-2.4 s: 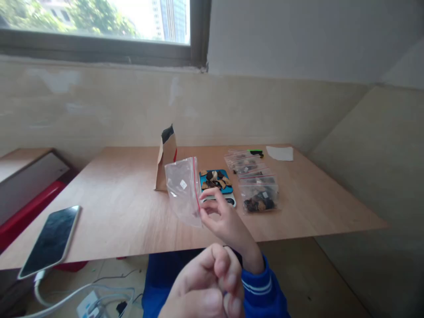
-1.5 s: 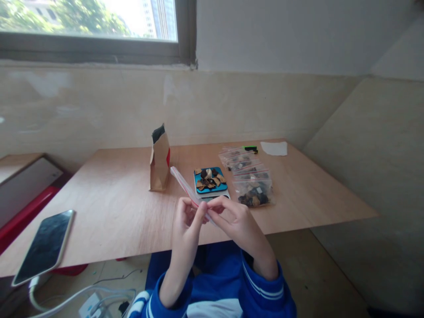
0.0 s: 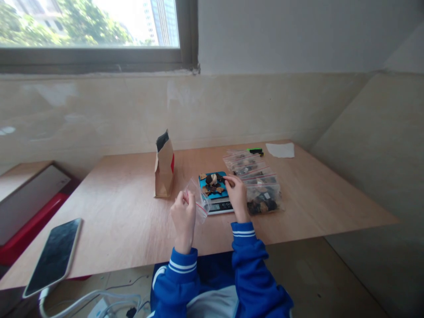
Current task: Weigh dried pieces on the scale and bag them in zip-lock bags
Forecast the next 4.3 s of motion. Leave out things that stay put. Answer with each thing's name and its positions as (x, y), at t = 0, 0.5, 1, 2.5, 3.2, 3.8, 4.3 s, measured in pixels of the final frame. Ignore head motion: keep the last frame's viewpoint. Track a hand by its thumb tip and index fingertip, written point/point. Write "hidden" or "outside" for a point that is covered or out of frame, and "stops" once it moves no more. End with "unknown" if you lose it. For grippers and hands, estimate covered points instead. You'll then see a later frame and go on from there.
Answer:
bunch of brown and black dried slices: (213, 188) (213, 188) (214, 186) (190, 208) (191, 208) (189, 207) hidden
pale round slice with dark dried pieces: (213, 178) (213, 178) (213, 178) (213, 178) (215, 180) (201, 184) (194, 203)
left hand: (189, 193)/(190, 205) (190, 192)/(194, 201) (180, 196)/(185, 206) stops
right hand: (228, 181)/(223, 178) (210, 180)/(204, 178) (207, 185)/(219, 178) (214, 195)/(210, 191) (211, 179)/(211, 174) (202, 187)/(202, 170) (217, 196)/(216, 194)

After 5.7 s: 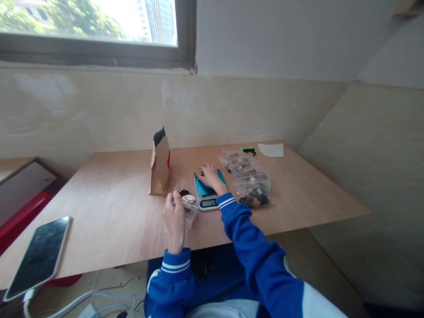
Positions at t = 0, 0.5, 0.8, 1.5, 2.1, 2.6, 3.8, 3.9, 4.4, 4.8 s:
clear zip-lock bag with red seal: (187, 203) (188, 203) (186, 197) (199, 191) (202, 200) (207, 197) (207, 205) (207, 206) (205, 204) (203, 205)
pale round slice with dark dried pieces: (189, 198) (189, 198) (186, 194) (202, 191) (202, 200) (208, 199) hidden hidden hidden hidden
left hand: (175, 191)/(182, 194) (176, 192)/(183, 193) (171, 192)/(177, 188) (184, 192)/(175, 187) (177, 191)/(180, 194) (182, 190)/(184, 191) (206, 197)/(205, 196) (205, 196)/(204, 197) (199, 195)/(198, 196) (199, 196)/(197, 195)
right hand: (198, 174)/(197, 170) (196, 170)/(196, 166) (207, 185)/(203, 178) (220, 184)/(213, 174) (221, 188)/(217, 188) (231, 181)/(227, 184) (211, 191)/(209, 196) (210, 191)/(208, 196) (206, 195)/(204, 199) (202, 198)/(201, 193)

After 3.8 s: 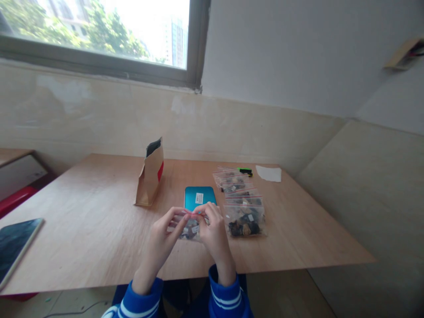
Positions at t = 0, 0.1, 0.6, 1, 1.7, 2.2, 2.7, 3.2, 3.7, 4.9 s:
clear zip-lock bag with red seal: (189, 227) (189, 228) (187, 225) (185, 226) (184, 226) (180, 228) (180, 226) (176, 227) (242, 231) (256, 237)
pale round slice with dark dried pieces: hidden hidden hidden hidden hidden (192, 229) (192, 230) (186, 230) (253, 235) hidden
left hand: (189, 218)/(189, 217) (188, 217)/(187, 217) (181, 215)/(181, 216) (182, 215)/(180, 214) (182, 215)/(182, 216) (173, 215)/(174, 217) (165, 211)/(166, 213) (155, 208)/(157, 216) (40, 229)/(7, 234) unknown
right hand: (195, 211)/(193, 217) (195, 211)/(191, 217) (191, 214)/(188, 220) (185, 219)/(186, 212) (189, 211)/(188, 218) (193, 214)/(185, 222) (199, 215)/(191, 221) (203, 217)/(194, 217) (255, 218)/(257, 217) (259, 223)/(262, 220)

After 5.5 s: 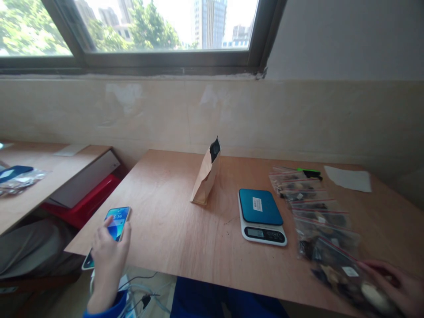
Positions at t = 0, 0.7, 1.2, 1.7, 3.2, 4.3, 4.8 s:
clear zip-lock bag with red seal: (304, 256) (256, 246) (246, 251) (250, 259) (241, 249) (234, 255) (230, 248)
pale round slice with dark dried pieces: hidden hidden hidden hidden hidden (233, 263) (222, 255)
left hand: (129, 220)/(112, 218) (269, 261)/(266, 271) (253, 251)/(253, 267) (249, 254)/(249, 269) (229, 248)/(230, 229) (225, 242)/(228, 234) (213, 235)/(218, 234)

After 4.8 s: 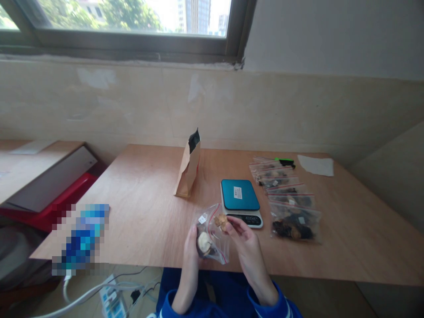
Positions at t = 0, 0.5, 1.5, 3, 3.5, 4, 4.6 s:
pale round slice with dark dried pieces: (204, 242) (199, 242) (208, 251) (202, 243) (203, 241) (201, 235) (198, 229)
small bunch of tan dried pieces: (221, 222) (242, 189) (241, 196) stops
black and tan dried pieces: hidden hidden hidden hidden (217, 228) (218, 217) (230, 207)
right hand: (226, 223)/(225, 218) (242, 191)/(242, 189) (214, 233)/(202, 215) (214, 225)/(211, 223) (214, 224)/(211, 222) (223, 211)/(219, 209) (239, 202)/(235, 200)

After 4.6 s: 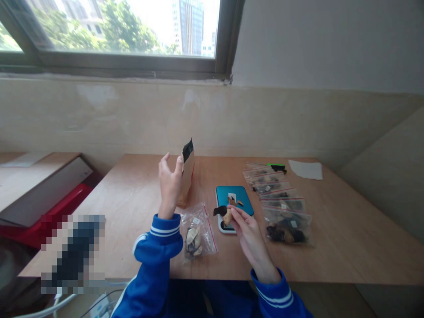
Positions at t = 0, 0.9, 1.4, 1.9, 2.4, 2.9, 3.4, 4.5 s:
brown paper pouch with red label: (185, 174) (197, 180) (198, 182) (198, 180) (197, 181) (199, 182) (197, 183) (199, 177)
small bunch of tan dried pieces: (235, 201) (235, 201) (235, 201) (235, 201) (234, 201) (234, 172) hidden hidden
black and tan dried pieces: (224, 214) (218, 174) hidden hidden hidden hidden hidden hidden
left hand: (180, 159)/(171, 154) (198, 185)/(198, 176) (201, 188)/(201, 179) (193, 187)/(194, 180) (191, 189)/(194, 182) (194, 191)/(195, 183) (195, 188)/(197, 181) (190, 223)/(184, 215)
right hand: (232, 208)/(228, 206) (222, 165)/(219, 164) (215, 167)/(214, 163) (236, 181)/(230, 171) (234, 203)/(229, 196) (231, 176)/(230, 162) (217, 176)/(210, 160) (205, 244)/(192, 227)

